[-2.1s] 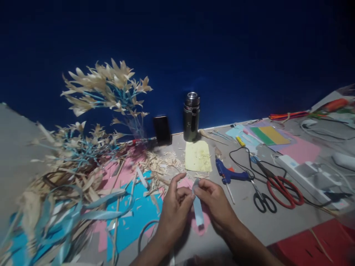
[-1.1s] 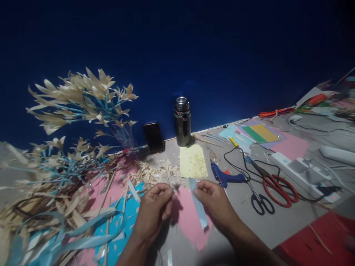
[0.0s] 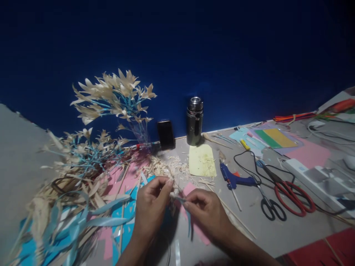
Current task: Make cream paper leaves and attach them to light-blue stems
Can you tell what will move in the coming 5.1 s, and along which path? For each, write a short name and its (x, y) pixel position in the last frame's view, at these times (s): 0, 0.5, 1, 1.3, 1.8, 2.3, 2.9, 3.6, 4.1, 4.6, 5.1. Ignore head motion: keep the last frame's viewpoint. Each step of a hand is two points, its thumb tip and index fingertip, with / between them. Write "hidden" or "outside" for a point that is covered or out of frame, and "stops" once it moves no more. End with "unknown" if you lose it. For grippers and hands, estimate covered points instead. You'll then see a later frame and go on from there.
light-blue ribbon strip: (186, 212) (190, 215) (195, 203) (193, 203) (195, 205) (196, 203) (197, 206) (198, 202) (198, 205) (195, 198) (178, 206)
thin wire stem with cream tip: (174, 188) (170, 186) (181, 197) (181, 194) (185, 198) (186, 199) (186, 199) (187, 200) (186, 199) (186, 197) (188, 196)
left hand: (175, 182)/(171, 189) (165, 183)/(164, 187) (180, 188)/(176, 187) (184, 192)/(179, 193) (186, 193)/(183, 195) (187, 196)/(184, 196) (188, 195)/(184, 197) (189, 196)/(186, 199) (187, 195)/(186, 199) (188, 195)/(187, 200) (194, 199)/(191, 201)
right hand: (186, 204)/(186, 210) (186, 203)/(187, 208) (190, 192)/(193, 195) (186, 191)/(188, 192) (187, 192)/(187, 190) (188, 192)/(189, 192) (188, 192)/(188, 191) (188, 188)/(190, 190) (190, 185)/(193, 192) (189, 189)/(191, 192) (189, 190)/(192, 193)

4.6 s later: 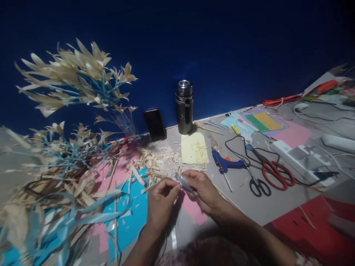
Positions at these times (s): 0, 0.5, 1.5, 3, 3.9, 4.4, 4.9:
light-blue ribbon strip: (187, 186) (170, 197) (183, 180) (183, 183) (181, 182) (187, 184) (186, 180)
right hand: (181, 179)/(183, 181) (181, 180)/(184, 182) (180, 181)/(185, 186) (181, 181)/(185, 187) (181, 183)/(181, 189) (181, 183)/(178, 187) (191, 180)/(187, 178)

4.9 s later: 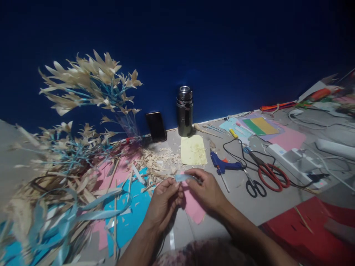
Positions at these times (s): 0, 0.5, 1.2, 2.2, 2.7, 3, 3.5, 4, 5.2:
light-blue ribbon strip: (185, 178) (189, 182) (188, 165) (189, 165) (189, 164) (190, 164) (186, 164) (196, 169) (186, 177)
thin wire stem with cream tip: (177, 185) (188, 189) (179, 174) (179, 175) (178, 176) (179, 176) (178, 175) (184, 176) (183, 185)
blue hot glue gun: (221, 165) (220, 164) (227, 177) (201, 180) (203, 180) (203, 179) (215, 172) (222, 177) (222, 177)
left hand: (181, 184)/(176, 187) (194, 194)/(190, 200) (182, 177)/(179, 182) (183, 179)/(180, 184) (182, 179)/(179, 184) (182, 180)/(180, 185) (181, 179)/(178, 184) (187, 185)/(185, 191) (189, 192)/(184, 198)
right hand: (190, 178)/(186, 177) (232, 167)/(223, 160) (220, 182)/(215, 175) (205, 184)/(206, 187) (204, 183)/(209, 189) (202, 181)/(208, 188) (223, 175)/(218, 176) (214, 176)/(207, 170) (190, 178)/(185, 181)

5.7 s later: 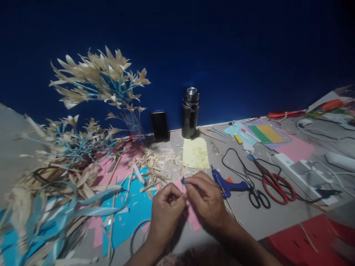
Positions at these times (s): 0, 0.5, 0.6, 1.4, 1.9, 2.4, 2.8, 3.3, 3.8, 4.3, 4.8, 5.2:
light-blue ribbon strip: (184, 182) (183, 183) (183, 183) (187, 185) (185, 188) (183, 192) (183, 189) (176, 192) (180, 206) (182, 201) (186, 200) (181, 192)
thin wire stem with cream tip: (183, 190) (183, 189) (183, 189) (187, 191) (184, 193) (180, 192) (179, 194) (173, 194) (171, 199) (172, 196) (176, 193) (168, 189)
left hand: (184, 196)/(181, 205) (185, 194)/(180, 205) (184, 194)/(179, 204) (190, 194)/(187, 204) (187, 198)/(183, 205) (184, 196)/(178, 206) (185, 199)/(178, 205) (178, 193)/(173, 196) (176, 198)/(170, 201) (176, 196)/(172, 201) (180, 190)/(175, 201) (173, 184)/(167, 193)
right hand: (190, 185)/(184, 186) (188, 186)/(183, 189) (188, 187)/(182, 190) (189, 185)/(189, 195) (188, 187)/(186, 196) (188, 191)/(183, 199) (185, 192)/(185, 201) (177, 197)/(177, 208) (172, 210)/(170, 218) (174, 206)/(173, 215) (185, 201)/(184, 214) (233, 187)/(225, 180)

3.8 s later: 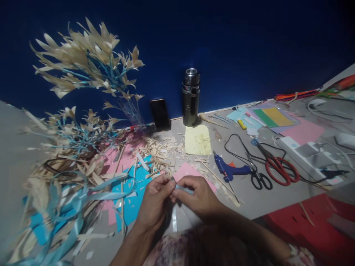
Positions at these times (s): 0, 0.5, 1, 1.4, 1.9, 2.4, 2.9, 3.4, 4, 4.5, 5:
light-blue ribbon strip: (183, 189) (185, 185) (189, 184) (183, 177) (187, 170) (190, 171) (189, 169) (188, 168) (189, 170) (188, 173) (190, 176)
thin wire stem with cream tip: (174, 183) (175, 180) (179, 178) (170, 174) (176, 166) (179, 167) (179, 168) (177, 167) (178, 168) (176, 169) (180, 171)
blue hot glue gun: (227, 169) (227, 169) (227, 169) (224, 168) (229, 172) (204, 191) (201, 191) (206, 191) (204, 190) (224, 176) (227, 180)
left hand: (178, 182)/(173, 185) (179, 181)/(175, 185) (182, 175)/(178, 184) (176, 170)/(170, 178) (181, 164)/(175, 171) (182, 165)/(179, 172) (182, 166)/(178, 171) (182, 165)/(177, 169) (183, 168)/(177, 172) (180, 168)/(175, 172) (184, 170)/(181, 173)
right hand: (175, 193)/(174, 200) (177, 190)/(177, 197) (188, 185)/(187, 196) (235, 171)/(227, 164) (240, 176)/(228, 167) (213, 195)/(204, 188) (210, 195)/(204, 190) (217, 198)/(207, 192) (215, 197)/(205, 191) (236, 183)/(226, 174) (185, 183)/(186, 173)

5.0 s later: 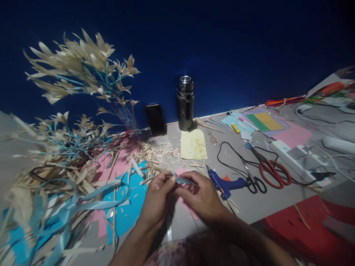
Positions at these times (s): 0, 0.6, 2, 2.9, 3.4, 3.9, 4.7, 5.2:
light-blue ribbon strip: (185, 182) (180, 189) (181, 179) (180, 182) (174, 183) (178, 186) stops
thin wire stem with cream tip: (174, 177) (172, 179) (171, 177) (168, 184) (170, 180) (166, 183) (167, 185) (168, 186)
left hand: (179, 176)/(175, 179) (175, 175)/(170, 182) (171, 179)/(171, 181) (171, 180)/(167, 192) (171, 177)/(169, 185) (173, 183)/(170, 186) (171, 181)/(164, 188) (174, 186)/(171, 192)
right hand: (180, 189)/(180, 179) (177, 186)/(175, 191) (175, 184)/(176, 187) (173, 188)/(172, 190) (174, 185)/(175, 189) (173, 188)/(174, 193) (173, 190)/(174, 197) (176, 188)/(176, 197)

